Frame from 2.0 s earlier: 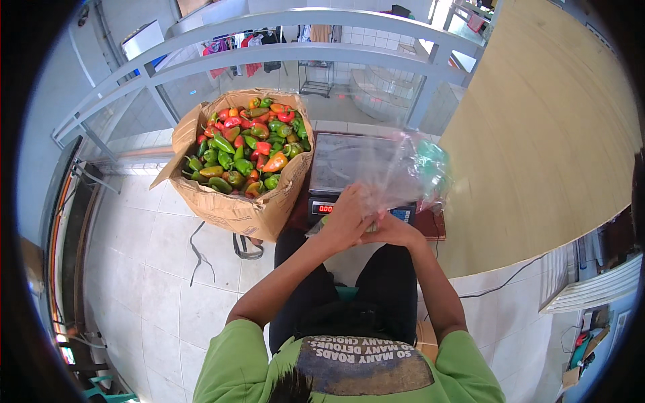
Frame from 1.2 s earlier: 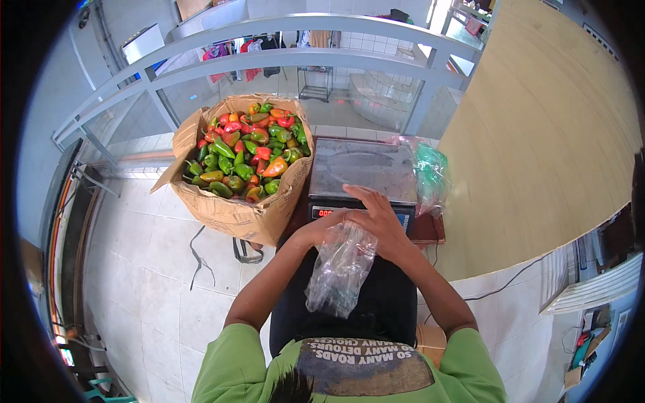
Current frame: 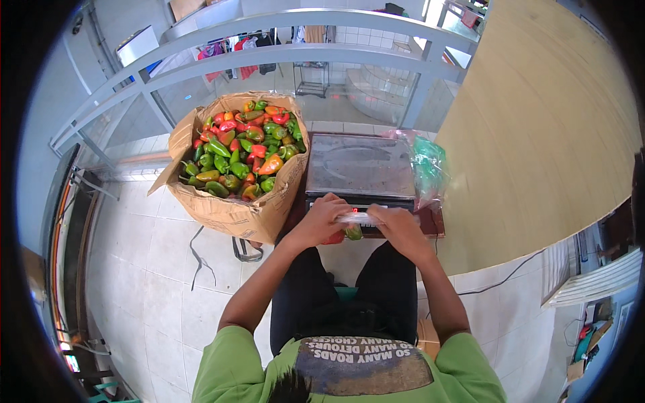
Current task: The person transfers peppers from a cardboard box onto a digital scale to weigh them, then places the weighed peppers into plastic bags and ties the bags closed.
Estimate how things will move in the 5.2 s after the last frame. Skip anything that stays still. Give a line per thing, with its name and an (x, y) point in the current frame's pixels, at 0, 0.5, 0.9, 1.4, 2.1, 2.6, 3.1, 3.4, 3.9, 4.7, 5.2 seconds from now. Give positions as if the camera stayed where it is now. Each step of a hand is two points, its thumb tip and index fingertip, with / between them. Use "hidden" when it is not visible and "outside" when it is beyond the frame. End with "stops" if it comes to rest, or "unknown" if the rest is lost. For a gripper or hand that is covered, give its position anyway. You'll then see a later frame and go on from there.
clear plastic bag of peppers: (348, 230) (351, 245) (365, 212) (361, 228) (403, 222) (384, 260) (394, 218) (370, 247) (402, 213) (366, 193) (367, 194)
left hand: (347, 223)/(352, 211) (354, 238)/(355, 227) (356, 186)/(352, 187) (365, 214)/(360, 208) (391, 200)/(386, 197) (387, 234)/(384, 227) (379, 203)/(373, 201) (373, 225)/(368, 218) (384, 201)/(380, 201) (366, 199)/(365, 193) (370, 208)/(372, 191)
right hand: (373, 222)/(371, 212) (399, 211)/(400, 214) (347, 228)/(341, 235) (396, 206)/(393, 203) (382, 215)/(367, 218) (407, 213)/(405, 214) (371, 221)/(358, 226) (391, 219)/(392, 219) (377, 221)/(369, 226) (378, 190)/(379, 189) (375, 194)/(379, 186)

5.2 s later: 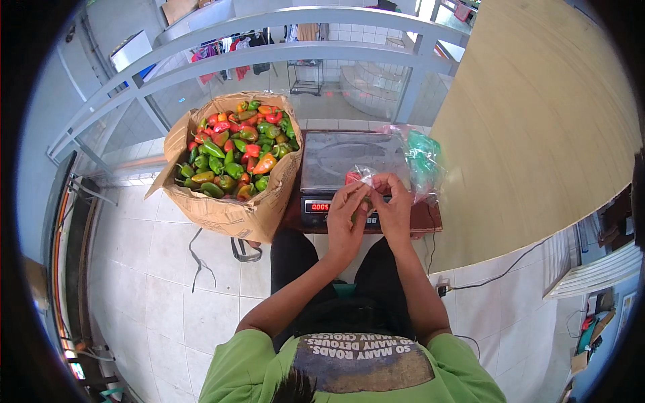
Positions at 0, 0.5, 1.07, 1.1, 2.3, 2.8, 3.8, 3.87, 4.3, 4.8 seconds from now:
clear plastic bag of peppers: (363, 189) (364, 219) (381, 213) (381, 213) (412, 238) (457, 309) hidden hidden hidden hidden
empty clear plastic bag: hidden hidden hidden hidden hidden hidden hidden hidden (423, 188) (404, 217)
left hand: (366, 203)/(368, 186) (365, 197)/(362, 191) (372, 199)/(369, 193) (372, 198)/(369, 192) (405, 204)/(408, 199) (360, 205)/(359, 201) (334, 212)/(334, 208) (334, 212)/(334, 207) (332, 213)/(332, 209) (386, 206)/(395, 177)
right hand: (371, 189)/(375, 181) (372, 199)/(374, 195) (383, 201)/(390, 194) (383, 200)/(390, 193) (420, 216)/(423, 211) (463, 289)/(463, 290) (431, 257)/(433, 257) (427, 231)/(429, 229) (418, 197)/(421, 190) (410, 216)/(406, 217)

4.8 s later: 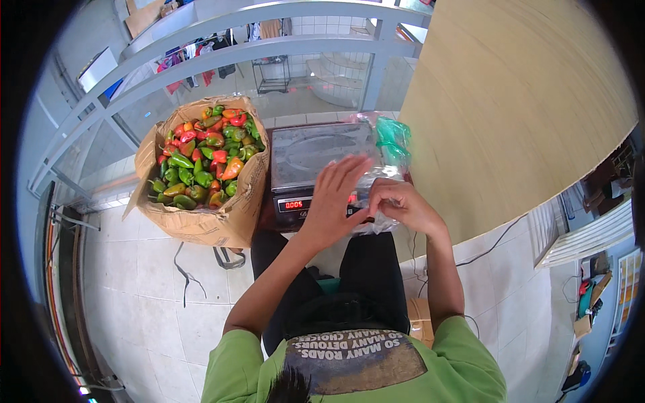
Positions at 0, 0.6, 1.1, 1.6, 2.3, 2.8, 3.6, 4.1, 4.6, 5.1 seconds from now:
empty clear plastic bag: (378, 207) (353, 202) (346, 199) (350, 211) (354, 221) (348, 220) (332, 228) (337, 225) stops
left hand: (358, 198)/(363, 167) (322, 174)/(316, 180) (318, 176)/(312, 181) (323, 188)/(325, 196) (339, 187)/(337, 195) (325, 186)/(326, 196) (307, 184)/(310, 197) (321, 195)/(317, 202) (323, 194)/(319, 203) (327, 201)/(325, 216)
right hand: (385, 204)/(380, 206) (387, 183)/(385, 173) (384, 174)/(380, 181) (387, 170)/(383, 183) (358, 196)/(363, 202) (355, 199)/(360, 208) (350, 194)/(359, 202) (352, 196)/(356, 200) (361, 186)/(361, 197) (363, 177)/(364, 194)

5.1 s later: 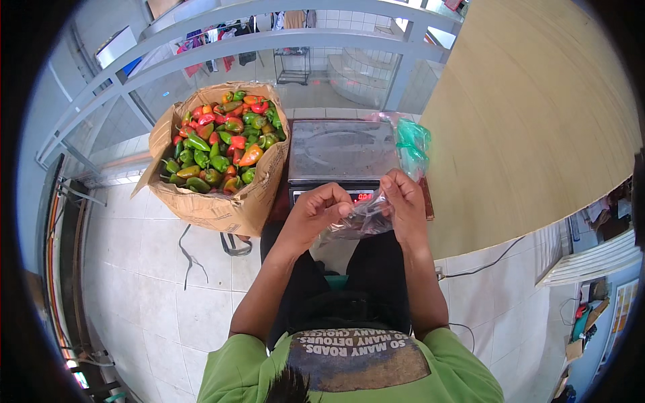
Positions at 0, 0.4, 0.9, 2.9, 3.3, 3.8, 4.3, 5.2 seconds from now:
empty clear plastic bag: (357, 220) (355, 220) (355, 214) (347, 239) (351, 250) (348, 247) (349, 223) (358, 185)
left hand: (349, 197)/(343, 212) (344, 189)/(334, 207) (350, 194)/(338, 204) (348, 181)/(342, 188) (347, 182)/(337, 189) (343, 180)/(332, 187) (322, 167)/(322, 176) (328, 166)/(338, 174)
right hand: (385, 177)/(384, 193) (361, 200)/(366, 209) (381, 181)/(382, 199) (372, 192)/(379, 192) (354, 194)/(362, 199) (353, 193)/(362, 199) (391, 188)/(391, 191) (389, 167)/(390, 186)

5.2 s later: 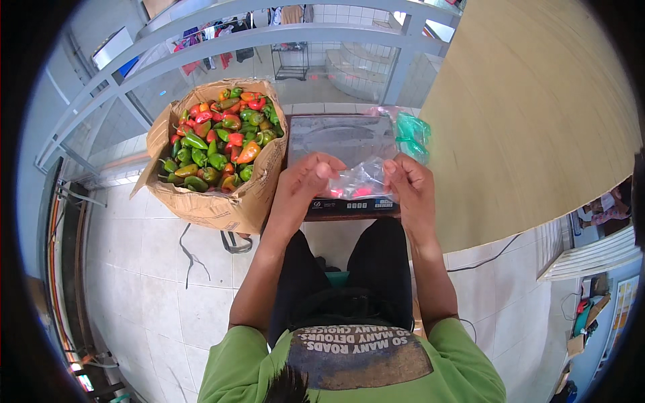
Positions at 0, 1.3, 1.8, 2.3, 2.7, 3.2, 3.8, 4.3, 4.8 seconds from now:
empty clear plastic bag: (357, 181) (370, 182) (362, 171) (361, 185) (361, 185) (357, 179) (364, 189) (373, 186) (364, 197)
left hand: (326, 162)/(336, 170) (348, 171)/(346, 183) (332, 159)/(330, 173) (343, 168)/(340, 178) (335, 160)/(335, 173) (333, 159)/(335, 165) (344, 166)/(344, 177) (364, 184)/(364, 185) (362, 177)/(360, 182)
right hand: (388, 162)/(389, 182) (407, 156)/(405, 176) (402, 176)/(396, 177) (397, 164)/(393, 181) (393, 163)/(388, 177) (396, 161)/(389, 171) (398, 162)/(388, 176) (400, 163)/(394, 172) (374, 181)/(377, 188)

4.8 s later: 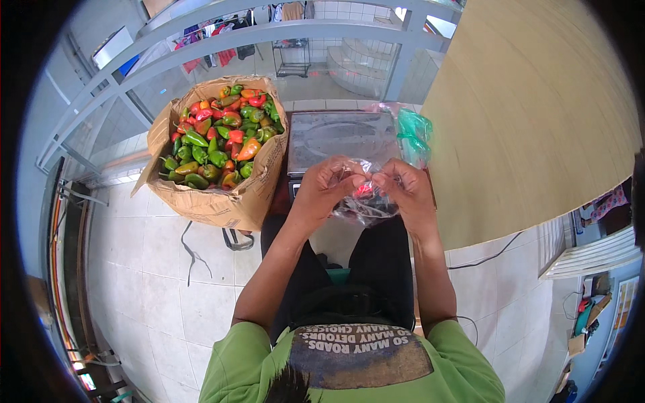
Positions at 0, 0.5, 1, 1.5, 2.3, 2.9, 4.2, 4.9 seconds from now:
empty clear plastic bag: (365, 193) (358, 193) (355, 182) (369, 185) (371, 238) (368, 232) (346, 188) (348, 187)
left hand: (362, 174)/(361, 179) (337, 153)/(339, 160) (323, 143)/(320, 132) (374, 180)/(370, 175) (364, 194)/(360, 198) (326, 172)/(326, 183) (328, 169)/(326, 172) (325, 170)/(326, 160)
right hand: (374, 178)/(378, 185) (401, 160)/(398, 169) (399, 155)/(403, 173) (389, 164)/(392, 179) (405, 161)/(401, 165) (394, 174)/(389, 179) (379, 183)/(381, 181) (369, 191)/(373, 187)

